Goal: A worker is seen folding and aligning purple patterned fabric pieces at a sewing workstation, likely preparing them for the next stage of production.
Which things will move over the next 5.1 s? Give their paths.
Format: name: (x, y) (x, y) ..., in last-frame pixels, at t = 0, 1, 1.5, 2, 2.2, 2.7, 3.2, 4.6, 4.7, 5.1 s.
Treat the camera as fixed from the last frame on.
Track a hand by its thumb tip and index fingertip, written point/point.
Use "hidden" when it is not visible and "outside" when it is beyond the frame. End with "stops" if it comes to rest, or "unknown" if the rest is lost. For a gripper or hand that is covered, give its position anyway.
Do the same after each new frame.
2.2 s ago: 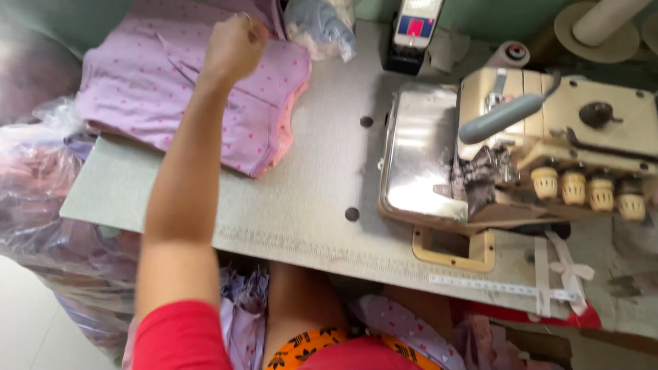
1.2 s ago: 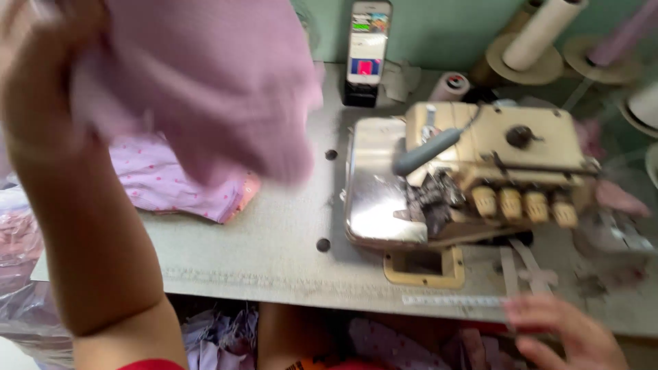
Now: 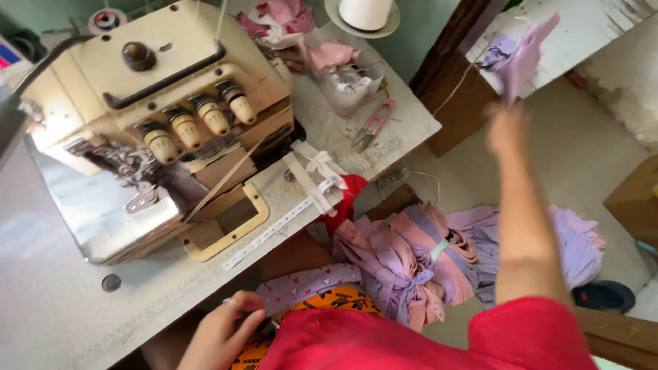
lavender heart-print fabric strip: (308, 284) (314, 279) (311, 273) (316, 273) (310, 274) (331, 295) (265, 300) (126, 316) (170, 291) (184, 276)
left hand: (262, 315)/(261, 309) (273, 293)/(270, 287) (265, 290)/(271, 284) (272, 315)/(269, 299) (257, 314)/(255, 300) (279, 345)/(287, 331) outside outside outside (94, 345)/(97, 328)
right hand: (503, 127)/(492, 112) (316, 280)/(321, 268) (317, 265)/(319, 261) (328, 262)/(330, 264) (323, 265)/(323, 265) (343, 316)/(335, 304) (340, 288)/(334, 288) outside/(85, 325) outside/(47, 336) (127, 312)/(127, 292)

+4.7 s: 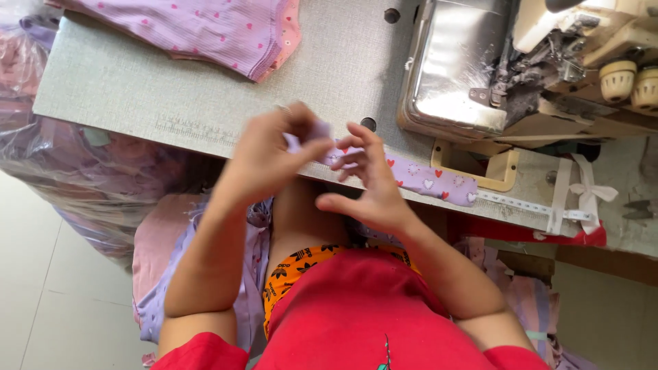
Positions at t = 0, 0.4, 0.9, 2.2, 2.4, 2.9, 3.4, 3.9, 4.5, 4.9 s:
lavender heart-print fabric strip: (396, 172) (387, 165) (383, 167) (375, 173) (374, 172) (374, 170) (375, 170) (380, 170) stops
left hand: (332, 147)/(321, 138) (357, 164)/(351, 151) (337, 148)/(325, 148) (327, 169)/(322, 151) (323, 164)/(319, 152) (324, 153)/(320, 150) (325, 152)/(321, 139) (361, 173)/(360, 157) stops
right hand: (323, 197)/(351, 131) (394, 164)/(403, 150) (436, 175)/(448, 162) (420, 181)/(433, 170) (420, 181)/(432, 170) (422, 179)/(433, 168) (422, 178)/(434, 166) (424, 174)/(438, 163) (423, 178)/(436, 169) (423, 175)/(436, 169)

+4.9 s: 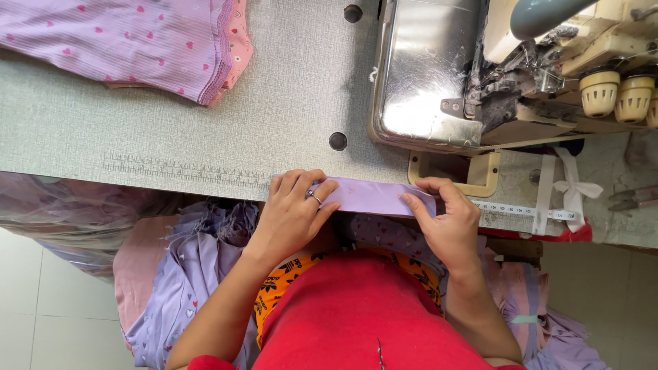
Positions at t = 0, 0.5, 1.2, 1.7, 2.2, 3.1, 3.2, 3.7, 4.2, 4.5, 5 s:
lavender heart-print fabric strip: (362, 195) (358, 193) (365, 196) (363, 194) (361, 210) (371, 218) (371, 218) (368, 215) (371, 213) (366, 211) (365, 211)
left hand: (337, 202)/(334, 184) (371, 224)/(386, 196) (322, 210)/(328, 179) (307, 206)/(329, 184) (295, 216)/(310, 209) (306, 228)/(318, 216) (305, 227)/(317, 215) (306, 223)/(317, 212) (310, 217)/(320, 208) stops
right hand: (405, 194)/(418, 187) (372, 226)/(388, 187) (364, 236)/(391, 193) (368, 227)/(387, 182) (404, 212)/(426, 187) (421, 223)/(420, 211) (419, 223)/(415, 213) (410, 221)/(413, 215) (411, 213)/(418, 198) (409, 211)/(413, 198) (405, 208)/(411, 200)

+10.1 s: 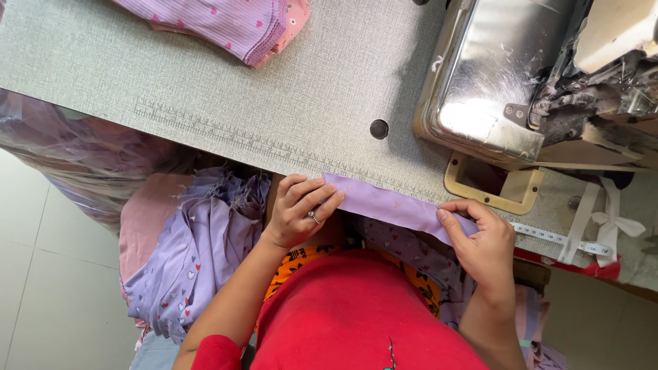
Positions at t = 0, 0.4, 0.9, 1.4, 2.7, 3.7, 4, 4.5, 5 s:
lavender heart-print fabric strip: (396, 209) (395, 207) (395, 206) (408, 208) (526, 131) (534, 122) (543, 123) (547, 98) (496, 165)
left hand: (330, 198)/(343, 194) (330, 198)/(343, 194) (332, 199)/(344, 194) (340, 195)/(351, 193) (544, 182)/(570, 144) (543, 166)/(575, 130) (526, 173)/(547, 125) (548, 145)/(555, 92) (467, 181)/(483, 180)
right hand: (444, 211)/(444, 209) (444, 210)/(445, 209) (444, 208)/(445, 207) (459, 209)/(460, 207) (566, 127)/(572, 123) (571, 124)/(595, 112) (597, 134)/(641, 127) (612, 125)/(638, 125) (531, 180)/(535, 179)

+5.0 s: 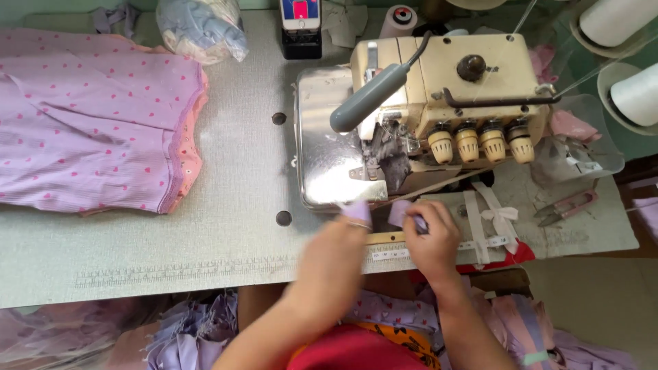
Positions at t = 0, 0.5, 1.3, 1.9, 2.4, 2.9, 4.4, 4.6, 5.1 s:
lavender heart-print fabric strip: (368, 214) (417, 197) (381, 293) (352, 285) (344, 314) (343, 322) (346, 300) stops
left hand: (345, 236)/(357, 230) (405, 223)/(417, 202) (365, 282)/(364, 286) (343, 290)/(340, 291) (341, 297)/(342, 303) (331, 303)/(317, 319) (347, 285)/(348, 280) (345, 286)/(350, 279) (353, 295)/(352, 282)
right hand: (405, 212)/(407, 210) (425, 209)/(414, 205) (403, 281)/(396, 281) (359, 292)/(371, 266) (374, 273)/(366, 279) (358, 279)/(355, 277) (352, 288)/(358, 285) (353, 283)/(359, 282) (356, 281)/(361, 287)

